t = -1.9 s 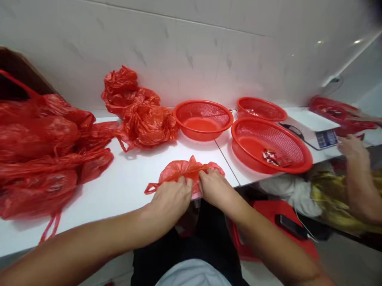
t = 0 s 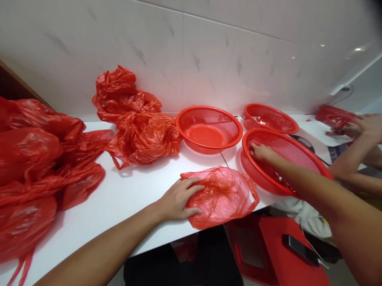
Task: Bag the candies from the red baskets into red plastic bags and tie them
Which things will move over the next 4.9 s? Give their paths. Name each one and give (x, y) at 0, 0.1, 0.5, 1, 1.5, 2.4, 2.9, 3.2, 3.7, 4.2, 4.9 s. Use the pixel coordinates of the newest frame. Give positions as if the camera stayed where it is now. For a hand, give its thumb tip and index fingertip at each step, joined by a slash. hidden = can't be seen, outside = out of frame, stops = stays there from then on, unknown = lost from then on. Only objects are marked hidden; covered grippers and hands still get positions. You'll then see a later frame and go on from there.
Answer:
red plastic bag: (220, 195) (219, 198) (214, 201) (221, 203) (272, 261) outside (228, 276) (228, 265) (210, 267) (202, 236) (188, 236)
handful of wrapped candies: hidden hidden (235, 181) (211, 197) hidden hidden hidden hidden hidden hidden hidden
left hand: (202, 214)/(204, 188) (202, 214)/(204, 187) (204, 213)/(206, 185) (197, 197)/(196, 195) (166, 179)/(172, 181) (199, 186)/(195, 186) (213, 225)/(196, 167) (210, 200)/(209, 178) (211, 194)/(211, 190) (183, 184)/(186, 184) (190, 207)/(191, 185)

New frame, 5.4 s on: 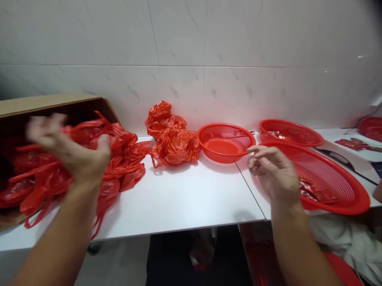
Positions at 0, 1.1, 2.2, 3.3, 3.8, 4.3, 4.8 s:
red plastic bag: hidden (176, 175) (230, 192) (231, 191) (233, 186) (227, 189) (221, 196)
large red basket: (310, 179) (310, 179) (310, 179) (310, 179) (289, 145) (273, 120) (272, 129)
small heap of wrapped candies: (313, 191) (313, 191) (313, 191) (313, 191) (287, 170) (263, 152) (209, 188)
left hand: (124, 135)/(130, 137) (171, 165)/(173, 169) (217, 197)/(226, 199) (209, 199)/(221, 189) (212, 181)/(212, 169) (207, 178)/(206, 168) (205, 178)/(204, 164)
right hand: (254, 159)/(251, 159) (188, 174)/(191, 169) (250, 174)/(244, 176) (335, 182)/(336, 177) unknown

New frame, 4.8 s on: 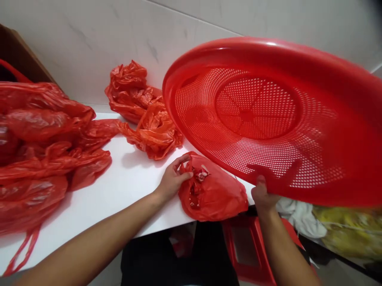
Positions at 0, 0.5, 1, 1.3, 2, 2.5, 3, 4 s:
red plastic bag: (212, 192) (210, 191) (210, 190) (209, 191) (205, 185) (195, 174) (193, 146) (204, 118)
large red basket: (272, 119) (293, 158) (289, 163) stops
small heap of wrapped candies: (197, 184) (197, 184) (197, 184) (197, 184) (193, 184) (186, 167) (178, 146) (186, 124)
left hand: (194, 173)/(191, 156) (191, 169)/(188, 158) (189, 162)/(188, 156) (188, 163)/(188, 156) (184, 161)/(184, 155) (154, 137)/(157, 134) (146, 117)/(156, 116) (173, 107)/(176, 101)
right hand: (257, 176)/(264, 173) (303, 185)/(296, 181) unknown

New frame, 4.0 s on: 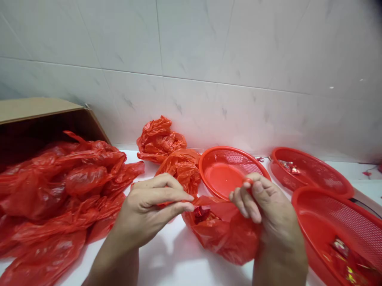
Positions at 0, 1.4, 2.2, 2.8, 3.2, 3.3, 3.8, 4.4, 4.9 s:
red plastic bag: (226, 230) (223, 229) (211, 253) (204, 214) (200, 229) (200, 225) (205, 215) (202, 243) (155, 278)
left hand: (192, 203)/(195, 200) (194, 280)/(206, 270) (215, 217)/(223, 206) (208, 194)/(215, 180) (217, 199)/(220, 184) (216, 197)/(221, 187) (189, 186)/(201, 176) (221, 206)/(225, 192) (182, 252)/(184, 253)
right hand: (250, 181)/(241, 185) (223, 197)/(212, 206) (223, 254)/(218, 255) (223, 193)/(221, 203) (215, 200)/(211, 208) (213, 202)/(217, 215) (230, 212)/(214, 205) (230, 210)/(217, 225) outside

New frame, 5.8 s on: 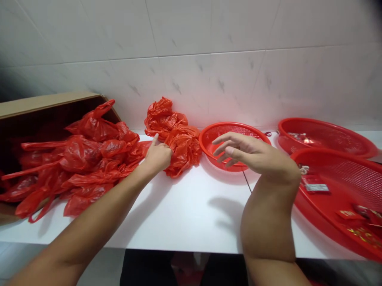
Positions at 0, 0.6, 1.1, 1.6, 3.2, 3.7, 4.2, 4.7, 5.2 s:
red plastic bag: (176, 155) (195, 155) (187, 169) (226, 188) hidden hidden (202, 205) (197, 189) (197, 178)
handful of wrapped candies: (315, 184) (315, 184) (315, 184) (315, 184) hidden (334, 176) (176, 192) (189, 184) (200, 177)
left hand: (171, 155)/(172, 156) (184, 152)/(187, 158) (165, 168)/(163, 163) (218, 198)/(229, 181) unknown
right hand: (222, 151)/(213, 147) (213, 182)/(219, 112) (241, 149)/(235, 153) (231, 152)/(239, 159) unknown

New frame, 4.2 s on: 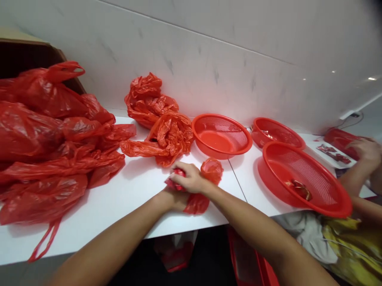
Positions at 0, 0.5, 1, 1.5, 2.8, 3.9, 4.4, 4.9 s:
red plastic bag: (202, 189) (192, 176) (194, 165) (198, 164) (203, 152) (194, 145) (190, 147) (194, 147)
handful of wrapped candies: (176, 180) (188, 171) (197, 164) (199, 164) hidden hidden hidden hidden
left hand: (198, 176)/(198, 175) (184, 187)/(191, 173) (179, 163)/(178, 156) (173, 157)/(172, 157) (204, 120)/(205, 126) (206, 138)/(205, 112) (207, 127)/(207, 117) (196, 117)/(198, 121)
right hand: (169, 180)/(170, 179) (191, 171)/(192, 170) (200, 161)/(197, 153) (229, 152)/(234, 144) (181, 158)/(177, 130) (206, 111)/(203, 131) (205, 127)/(203, 117) (205, 117)/(199, 117)

